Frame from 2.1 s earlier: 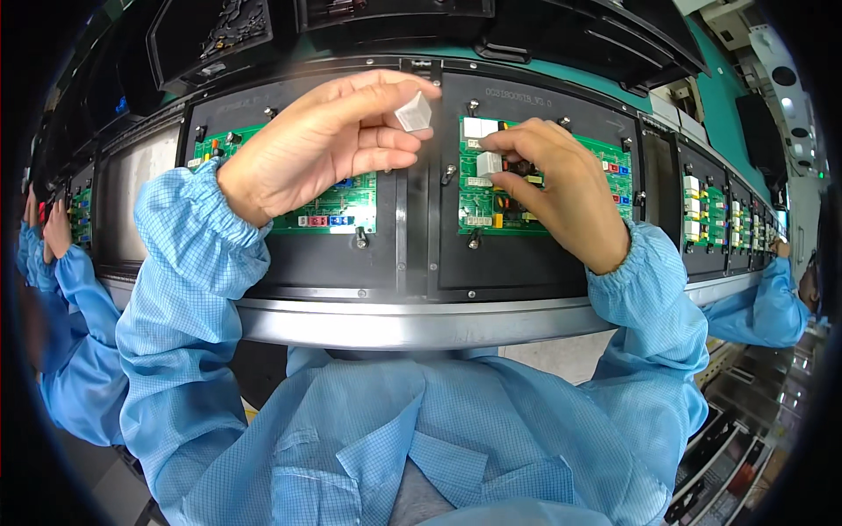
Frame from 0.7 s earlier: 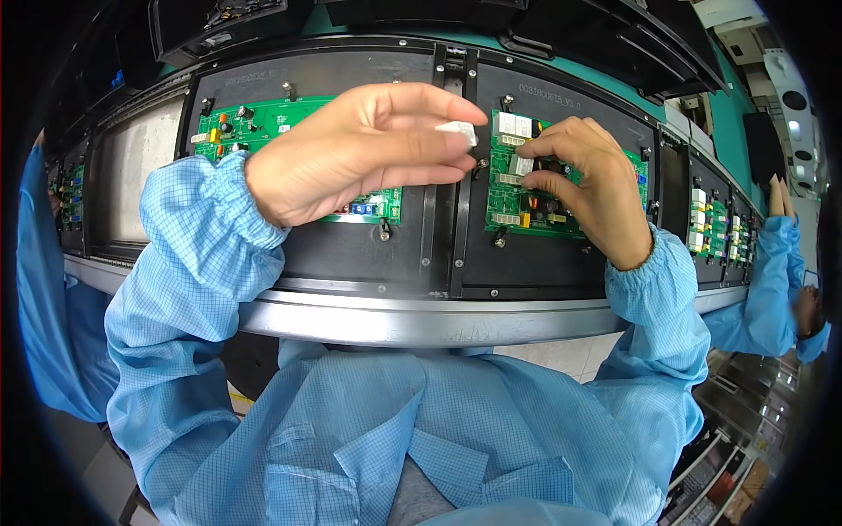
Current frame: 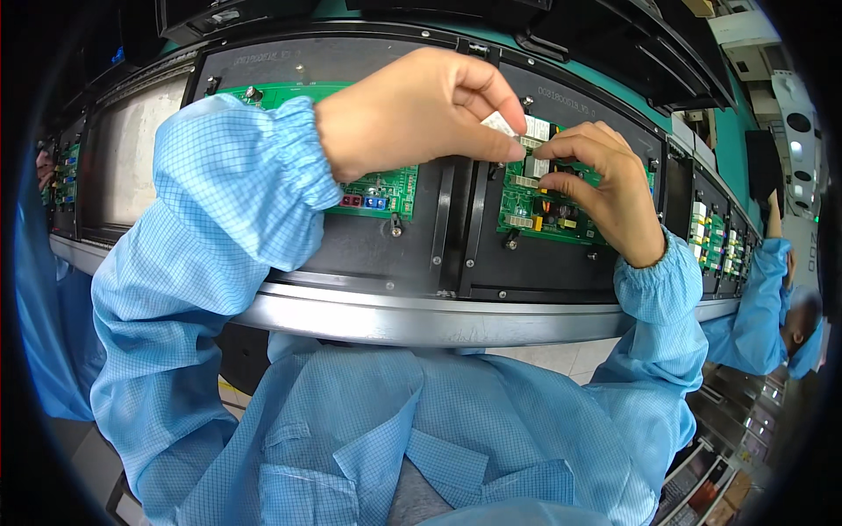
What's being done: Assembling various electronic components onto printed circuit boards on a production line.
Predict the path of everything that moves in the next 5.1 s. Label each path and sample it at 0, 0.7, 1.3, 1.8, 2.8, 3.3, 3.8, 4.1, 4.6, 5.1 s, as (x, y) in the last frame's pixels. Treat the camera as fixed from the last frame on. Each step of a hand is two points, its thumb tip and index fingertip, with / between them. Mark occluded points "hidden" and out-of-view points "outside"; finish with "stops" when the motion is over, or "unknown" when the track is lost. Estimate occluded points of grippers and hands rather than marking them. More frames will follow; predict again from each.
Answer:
white cube relay: (499, 126) (530, 122) (531, 130) (540, 159) (519, 175) (525, 170) (525, 165) (534, 167) (554, 158) hidden
white cube relay: (537, 167) (540, 164) (532, 163) (540, 167) (533, 180) (541, 176) (544, 175) (554, 176) (572, 166) (643, 195)
left hand: (514, 152)/(516, 130) (517, 124)/(524, 99) (506, 127)/(512, 110) (519, 149)/(526, 133) (513, 176)/(517, 155) (519, 164)/(513, 150) (514, 157)/(508, 146) (521, 158)/(514, 148) (553, 154)/(538, 143) (595, 183)/(609, 166)
right hand: (549, 182)/(547, 154) (559, 183)/(556, 153) (561, 180)/(559, 153) (562, 182)/(557, 155) (542, 194)/(547, 171) (550, 191)/(552, 166) (553, 184)/(555, 160) (564, 183)/(564, 160) (580, 178)/(578, 152) (649, 208)/(623, 182)

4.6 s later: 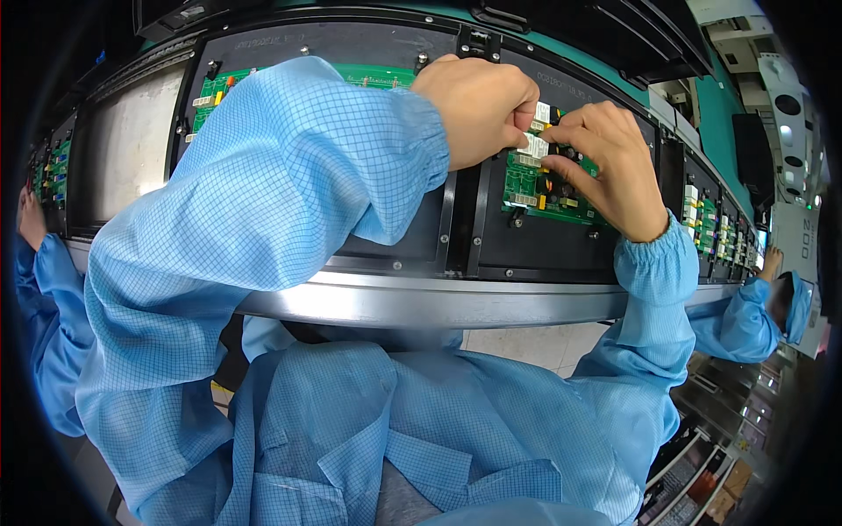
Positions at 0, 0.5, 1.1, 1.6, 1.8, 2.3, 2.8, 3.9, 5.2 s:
white cube relay: (525, 143) hidden hidden hidden hidden (570, 135) stops
white cube relay: (539, 147) (611, 168) (567, 142) (404, 314) (343, 374) (374, 333) (385, 319) (413, 319) (668, 217)
left hand: (523, 137)/(507, 126) (558, 158)/(576, 142) (517, 152)/(544, 121) (543, 198)/(565, 175) (537, 151)/(557, 116) (270, 186)/(301, 148) (309, 283)/(335, 244) (387, 321)/(397, 296) (417, 322)/(466, 300)
right hand: (553, 165)/(550, 136) (622, 189)/(593, 161) (592, 177)/(555, 138) (542, 247)/(583, 203) (556, 220)/(583, 190) (454, 334)/(446, 325) (383, 326)/(383, 303) (410, 336)/(439, 309) (611, 260)/(637, 224)

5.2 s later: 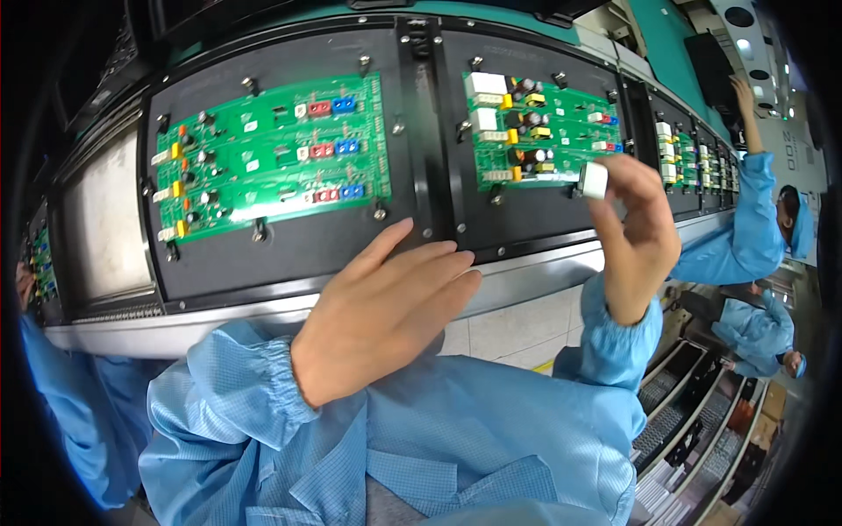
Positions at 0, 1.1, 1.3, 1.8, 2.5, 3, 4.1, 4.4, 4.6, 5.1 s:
white cube relay: (593, 180) (501, 88) (510, 90) (508, 88) (514, 99) (514, 107) (457, 96) (470, 92) (467, 96) (473, 100)
left hand: (433, 313)/(465, 282) (432, 305)/(456, 287) (435, 297)/(462, 274) (436, 284)/(461, 253) (458, 292)/(461, 257) (488, 285)/(472, 259) (483, 290)/(471, 272) (486, 283)/(484, 263) (491, 269)/(494, 242) (476, 265)/(484, 243)
right hand: (578, 206)/(590, 168) (513, 135)/(503, 107) (513, 130)/(502, 104) (509, 123)/(502, 96) (506, 133)/(500, 106) (514, 141)/(511, 115) (522, 136)/(515, 105) (540, 132)/(536, 104) (556, 135)/(543, 125) (535, 140)/(533, 109)

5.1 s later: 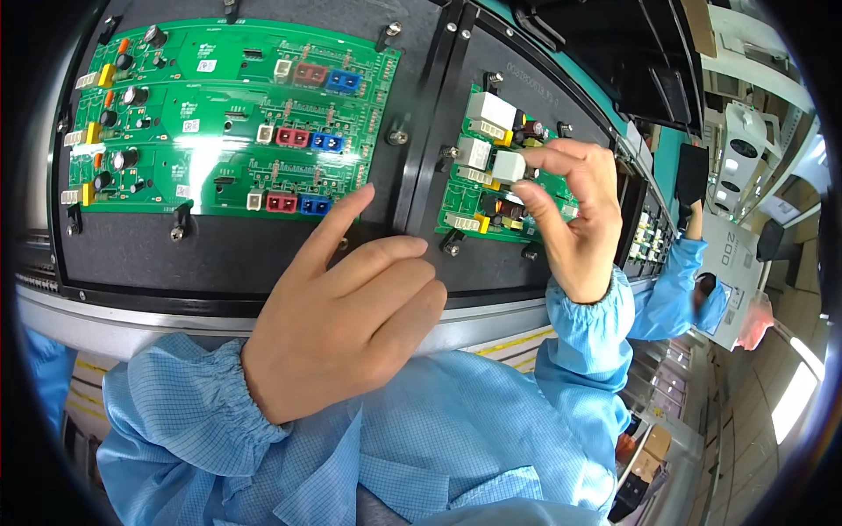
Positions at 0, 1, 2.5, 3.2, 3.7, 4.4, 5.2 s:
white cube relay: (508, 167) (500, 147) (560, 179) (528, 293) (532, 286) (530, 318) (560, 209)
left hand: (413, 312)/(429, 292) (413, 195)/(451, 149) (447, 179)/(490, 145) (502, 292)/(511, 262) (493, 291)/(497, 266) (508, 305)/(506, 287) (453, 313)/(472, 276)
right hand: (516, 190)/(530, 160) (509, 172)/(524, 139) (552, 210)/(557, 171) (500, 318)/(531, 269) (507, 312)/(518, 266) (504, 344)/(517, 290) (546, 240)/(558, 211)

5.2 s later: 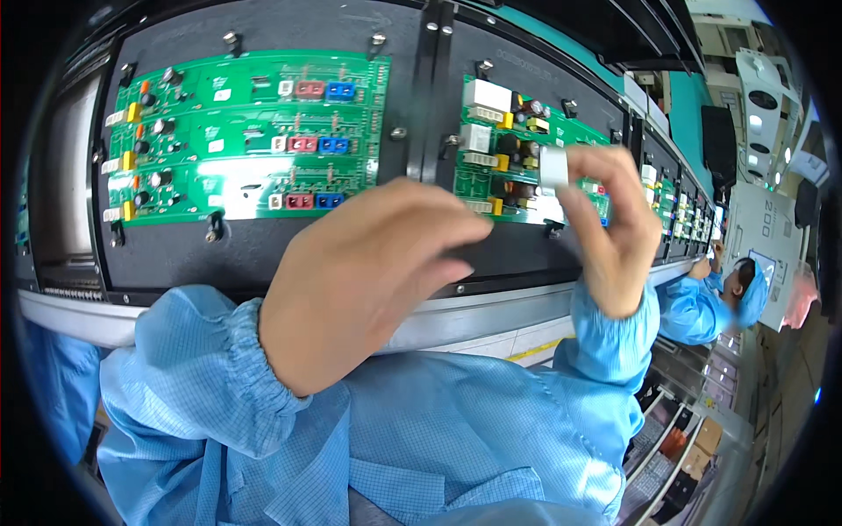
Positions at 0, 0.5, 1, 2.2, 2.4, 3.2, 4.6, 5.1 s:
white cube relay: (554, 167) (472, 135) (468, 147) (483, 139) (480, 139) hidden hidden hidden
white cube relay: hidden hidden hidden hidden hidden hidden outside (652, 97)
left hand: (451, 279)/(466, 240) (382, 301)/(407, 276) (382, 308)/(406, 282) (384, 305)/(408, 282) (383, 303)/(398, 285) (363, 300)/(367, 280) outside (624, 85)/(637, 51)
right hand: (547, 202)/(551, 169) (491, 159)/(493, 123) (486, 167)/(486, 131) (496, 155)/(495, 126) (511, 148)/(515, 115) outside (585, 3)/outside (629, 111)/(673, 80)

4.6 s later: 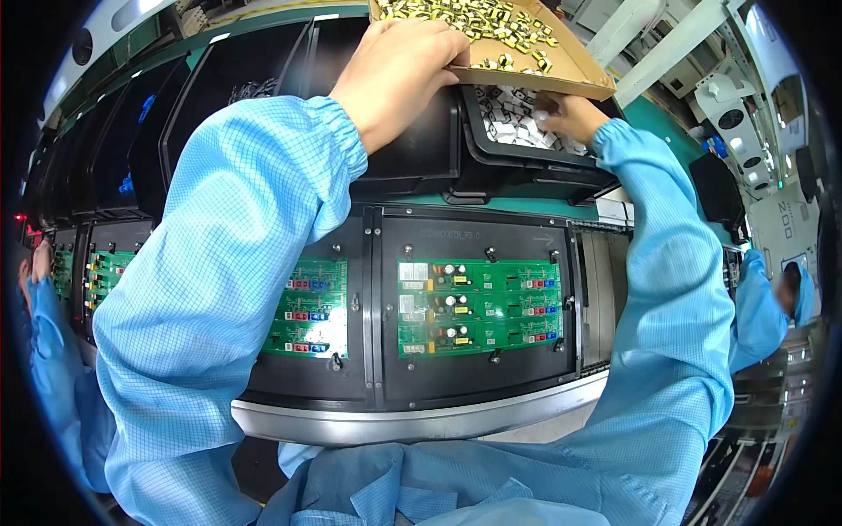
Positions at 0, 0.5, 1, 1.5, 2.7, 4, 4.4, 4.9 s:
white cube relay: (541, 116) (559, 208) (498, 292) (446, 291) (442, 298) hidden (471, 291) (471, 291)
white cube relay: hidden hidden hidden hidden hidden (492, 298) (458, 306) (444, 308)
left hand: (452, 77)/(455, 66) (515, 220)/(528, 181) (492, 307)/(499, 275) (522, 118)/(531, 108) (517, 127)/(516, 112) (467, 317)/(500, 274) (468, 315)/(473, 289) (433, 321)/(456, 296)
right hand: (542, 124)/(538, 109) (554, 227)/(568, 186) (489, 314)/(496, 270) (463, 307)/(457, 283) (455, 305)/(452, 287) (546, 126)/(540, 120) (535, 125)/(533, 114) (521, 130)/(518, 118)

